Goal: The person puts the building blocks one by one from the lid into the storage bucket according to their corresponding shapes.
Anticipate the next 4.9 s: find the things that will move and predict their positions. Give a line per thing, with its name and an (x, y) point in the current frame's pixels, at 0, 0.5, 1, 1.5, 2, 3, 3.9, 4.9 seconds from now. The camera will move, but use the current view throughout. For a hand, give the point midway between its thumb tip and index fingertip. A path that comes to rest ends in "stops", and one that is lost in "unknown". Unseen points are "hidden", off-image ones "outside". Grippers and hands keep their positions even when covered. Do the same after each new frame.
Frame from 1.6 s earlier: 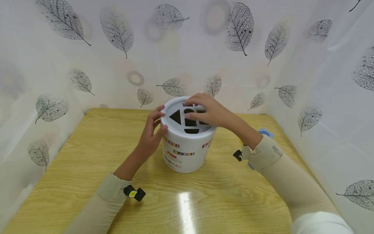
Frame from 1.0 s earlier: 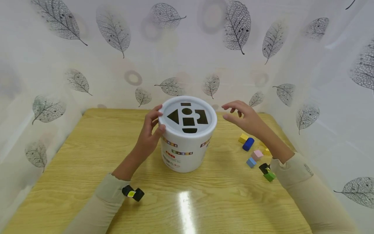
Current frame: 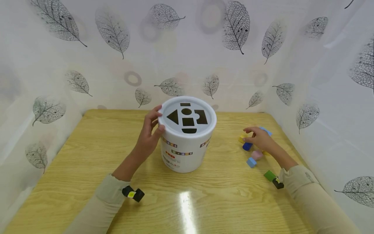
yellow cube block: (243, 138) (243, 138) (243, 136) (240, 126) (233, 115) (195, 117) (187, 122) hidden
right hand: (243, 135) (244, 136) (243, 133) (240, 125) (232, 113) (196, 114) (189, 120) (232, 121)

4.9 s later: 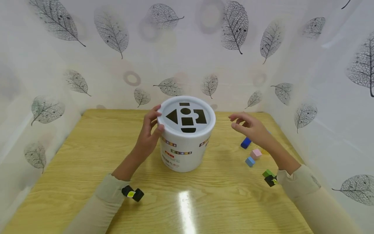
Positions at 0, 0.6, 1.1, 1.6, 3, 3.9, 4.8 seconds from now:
yellow arch block: (264, 151) (264, 151) (264, 151) (265, 146) (249, 131) (224, 112) (200, 114)
right hand: (231, 121) (261, 134) (268, 142) (265, 145) (247, 130) (224, 113) (199, 113)

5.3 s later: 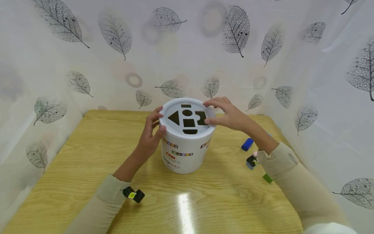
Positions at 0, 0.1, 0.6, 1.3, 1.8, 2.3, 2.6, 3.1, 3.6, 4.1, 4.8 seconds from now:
dark blue cylinder block: (247, 144) (247, 144) (247, 144) (247, 144) (248, 144) (248, 145) (248, 145) (248, 145) (248, 141) (245, 139) (238, 123)
right hand: (205, 113) (209, 112) (235, 118) (253, 136) (251, 140) (250, 141) (250, 143) (251, 144) (251, 137) (245, 134) (240, 117)

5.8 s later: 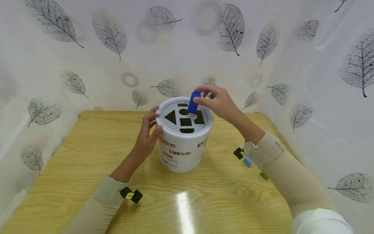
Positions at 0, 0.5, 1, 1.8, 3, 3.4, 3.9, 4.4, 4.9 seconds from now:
dark blue cylinder block: (194, 103) (186, 105) (185, 109) hidden hidden hidden hidden hidden hidden
light blue arch block: (259, 132) (259, 132) (259, 132) (259, 132) (259, 132) (259, 134) (258, 134) (255, 134) (251, 129)
right hand: (194, 96) (185, 99) (184, 106) (226, 105) (264, 129) (263, 133) (259, 133) (256, 133) (252, 128)

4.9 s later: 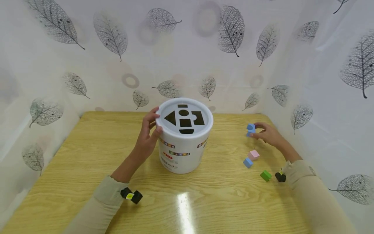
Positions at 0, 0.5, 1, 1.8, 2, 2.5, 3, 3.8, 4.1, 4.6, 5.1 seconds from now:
light blue arch block: (251, 130) (238, 115) (220, 109) (200, 115) (199, 116) (195, 123) hidden hidden hidden hidden hidden
right hand: (252, 128) (240, 115) (221, 109) (200, 114) (198, 115) (199, 115) (218, 114) (247, 140) (253, 146) (254, 154) (254, 155)

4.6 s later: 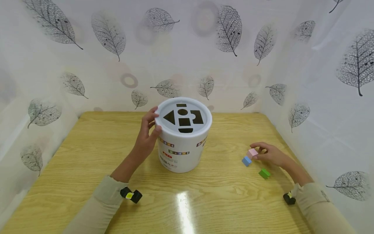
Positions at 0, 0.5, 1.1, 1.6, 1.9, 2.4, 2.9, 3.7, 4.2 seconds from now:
pink cube block: (252, 153) (252, 154) (248, 145) (235, 131) (224, 120) (198, 114) (187, 117) (185, 119) hidden
right hand: (252, 152) (252, 154) (247, 144) (236, 130) (225, 119) (199, 113) (188, 117) (185, 120) (202, 118)

